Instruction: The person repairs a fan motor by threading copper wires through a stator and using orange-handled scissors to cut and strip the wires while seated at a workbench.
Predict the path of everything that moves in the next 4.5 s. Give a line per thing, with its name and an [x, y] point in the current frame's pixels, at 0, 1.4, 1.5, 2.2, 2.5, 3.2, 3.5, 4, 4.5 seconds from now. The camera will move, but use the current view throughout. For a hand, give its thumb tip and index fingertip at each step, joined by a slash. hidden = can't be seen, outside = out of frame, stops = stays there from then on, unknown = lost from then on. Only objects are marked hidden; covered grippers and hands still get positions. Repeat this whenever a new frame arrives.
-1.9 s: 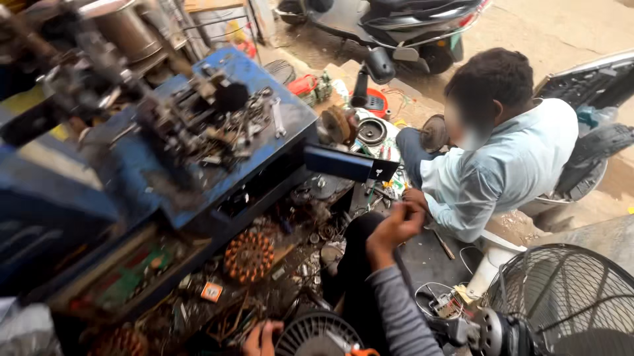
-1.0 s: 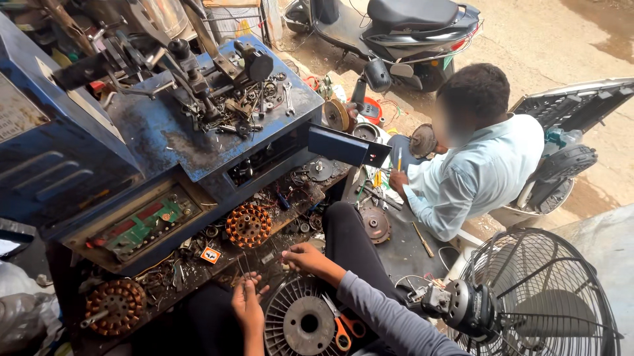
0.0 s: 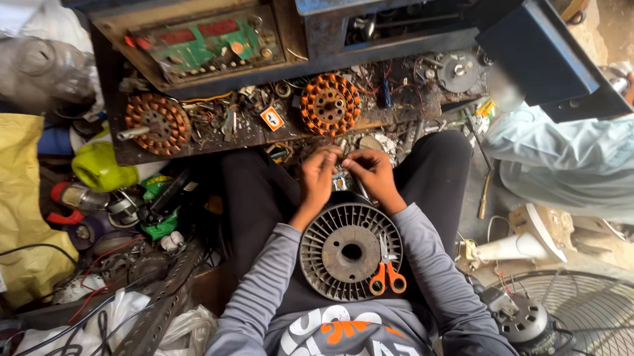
bunch of thin black wires: [334, 154] [320, 150] [314, 148] [315, 137] [318, 142] [319, 140] [320, 141] [313, 147] [320, 139]
short thin wire piece: [343, 158] [355, 152] [354, 150] [361, 131] [356, 133] [355, 132] [368, 133] [362, 138] [366, 135]
left hand: [336, 156]/[340, 158] [325, 155]/[326, 159] [322, 154]/[322, 158] [315, 146]/[315, 149] [318, 149]/[318, 153] [319, 149]/[320, 153] [320, 148]/[320, 153] [315, 149]/[316, 153] [322, 147]/[322, 150]
right hand: [345, 165]/[345, 162] [368, 156]/[366, 155] [364, 156]/[365, 155] [365, 139]/[361, 140] [360, 142]/[360, 142] [360, 141]/[358, 144] [373, 143]/[371, 146] [365, 148]/[366, 152] [368, 147]/[367, 150]

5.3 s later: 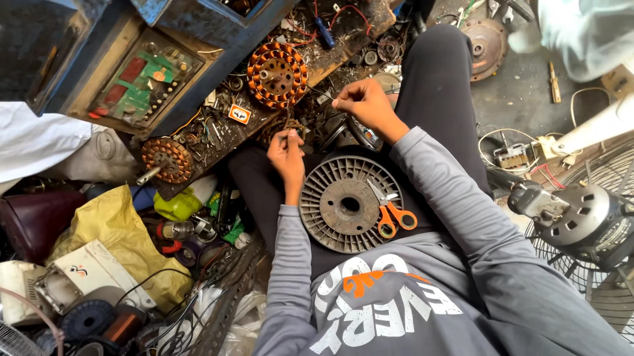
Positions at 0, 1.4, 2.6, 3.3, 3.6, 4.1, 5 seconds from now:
short thin wire piece: [323, 95] [316, 91] [317, 102] [302, 88] [298, 94] [311, 98] [312, 76]
left hand: [293, 132]/[296, 134] [291, 132]/[294, 134] [290, 131]/[293, 133] [287, 131]/[290, 132] [287, 130]/[291, 133] [288, 132]/[291, 133] [271, 140]/[273, 139]
right hand: [335, 105]/[338, 106] [323, 102]/[326, 106] [328, 109]/[334, 113] [308, 94]/[311, 95] [306, 101]/[310, 104] [320, 105]/[330, 110] [328, 95]/[327, 98]

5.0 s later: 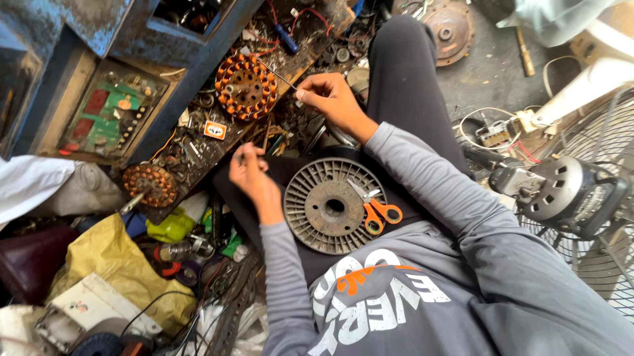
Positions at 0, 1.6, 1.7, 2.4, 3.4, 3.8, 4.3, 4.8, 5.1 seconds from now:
copper-wound fan stator: [246, 87] [246, 87] [246, 87] [246, 87] [246, 87] [246, 87] [240, 83] [252, 121] [287, 232]
bunch of thin black wires: [261, 138] [142, 94] [139, 94] [173, 104] hidden hidden hidden hidden hidden
left hand: [248, 146]/[251, 145] [39, 180]/[26, 164] [40, 174]/[27, 157] [118, 119]/[136, 107] [300, 165]/[298, 152] [287, 161]/[291, 150] [249, 85]/[228, 68] [242, 112]/[234, 96] [289, 222]/[278, 209]

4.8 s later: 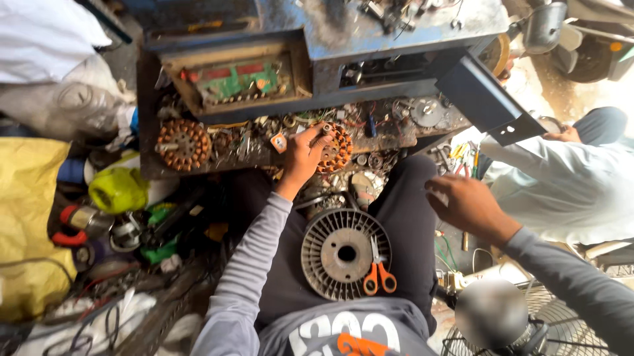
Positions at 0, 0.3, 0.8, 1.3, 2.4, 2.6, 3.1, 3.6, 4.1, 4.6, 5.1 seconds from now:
copper-wound fan stator: [330, 147] [332, 224] [333, 250] [336, 253] [326, 242] [322, 242] [323, 245] [320, 243] [322, 245] [322, 243] [326, 249]
left hand: [330, 137]/[328, 125] [337, 227]/[335, 212] [336, 274]/[336, 261] [307, 243]/[312, 226] [322, 290]/[314, 276] [324, 285]/[321, 280] [313, 267]/[307, 249] [296, 232]/[304, 203] [305, 232]/[306, 208] [305, 230]/[305, 209] [298, 165]/[293, 152]
right hand: [429, 197]/[427, 189] [408, 204]/[406, 193] [370, 253]/[366, 242] [362, 222]/[352, 216] [342, 285]/[337, 276] [356, 271]/[353, 264] [372, 225]/[371, 212] [358, 144]/[358, 141] [312, 123]/[308, 114] [314, 119]/[316, 116] [323, 131]/[321, 123]

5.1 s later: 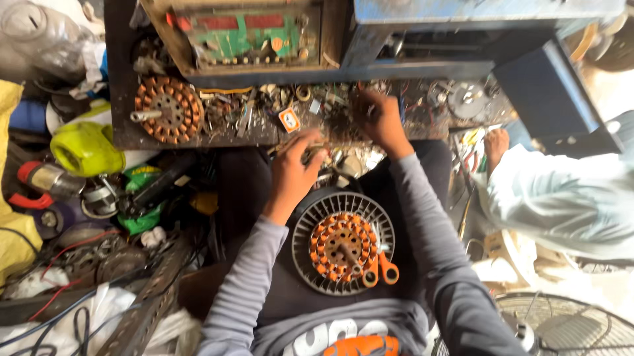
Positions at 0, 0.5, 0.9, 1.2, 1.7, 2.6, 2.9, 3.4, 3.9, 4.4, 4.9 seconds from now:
orange-handled scissors: [379, 265] [379, 265] [379, 265] [379, 265] [379, 265] [379, 265] [379, 265] [379, 265] [379, 265] [379, 265] [376, 250]
thin white insulation sleeve: hidden hidden hidden hidden hidden hidden hidden outside [377, 225] [307, 272] [317, 273]
left hand: [324, 152]/[319, 135] [331, 116]/[336, 105] [323, 123]/[333, 101] [320, 115]/[327, 100] [294, 110]/[293, 97] [335, 164]/[336, 160] [359, 211]/[361, 183] [356, 206]/[354, 182] [364, 241]/[361, 225] [306, 281]/[308, 280] [322, 276]/[319, 274]
right hand: [354, 108]/[353, 98] [366, 107]/[369, 100] [414, 39]/[416, 36] outside outside outside outside outside [391, 236]/[393, 232] [410, 266]/[408, 260] [379, 259]/[394, 258]

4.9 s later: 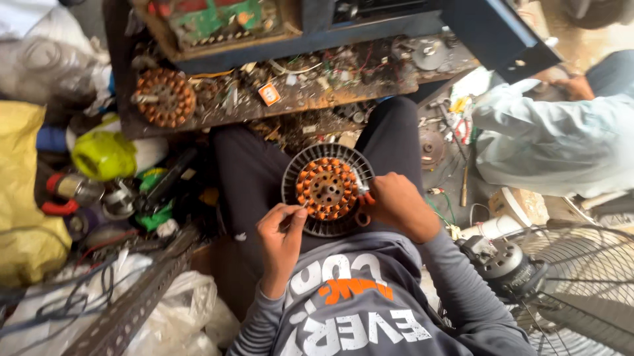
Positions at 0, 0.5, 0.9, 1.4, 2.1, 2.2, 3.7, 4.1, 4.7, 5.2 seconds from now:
orange-handled scissors: [365, 202] [364, 188] [379, 153] [331, 119] [321, 132] [323, 127] [332, 127] [328, 128] [323, 130] [319, 131]
thin white insulation sleeve: [300, 209] [287, 188] [250, 141] [295, 102] [304, 105] [305, 102] hidden hidden hidden hidden
left hand: [304, 209]/[304, 211] [285, 199]/[290, 197] [245, 150]/[250, 151] [292, 105]/[294, 107] [303, 108]/[305, 111] [303, 109]/[308, 104] [293, 116]/[291, 114] [291, 114]/[289, 117] [301, 112]/[301, 118] [300, 112]/[300, 119]
right hand: [364, 202]/[378, 199] [373, 213]/[374, 191] [380, 162]/[376, 149] [328, 131]/[329, 113] [323, 141]/[317, 127] [324, 139]/[318, 127] [332, 133]/[330, 120] [329, 136]/[327, 121] [326, 141]/[319, 125] [326, 142]/[318, 127]

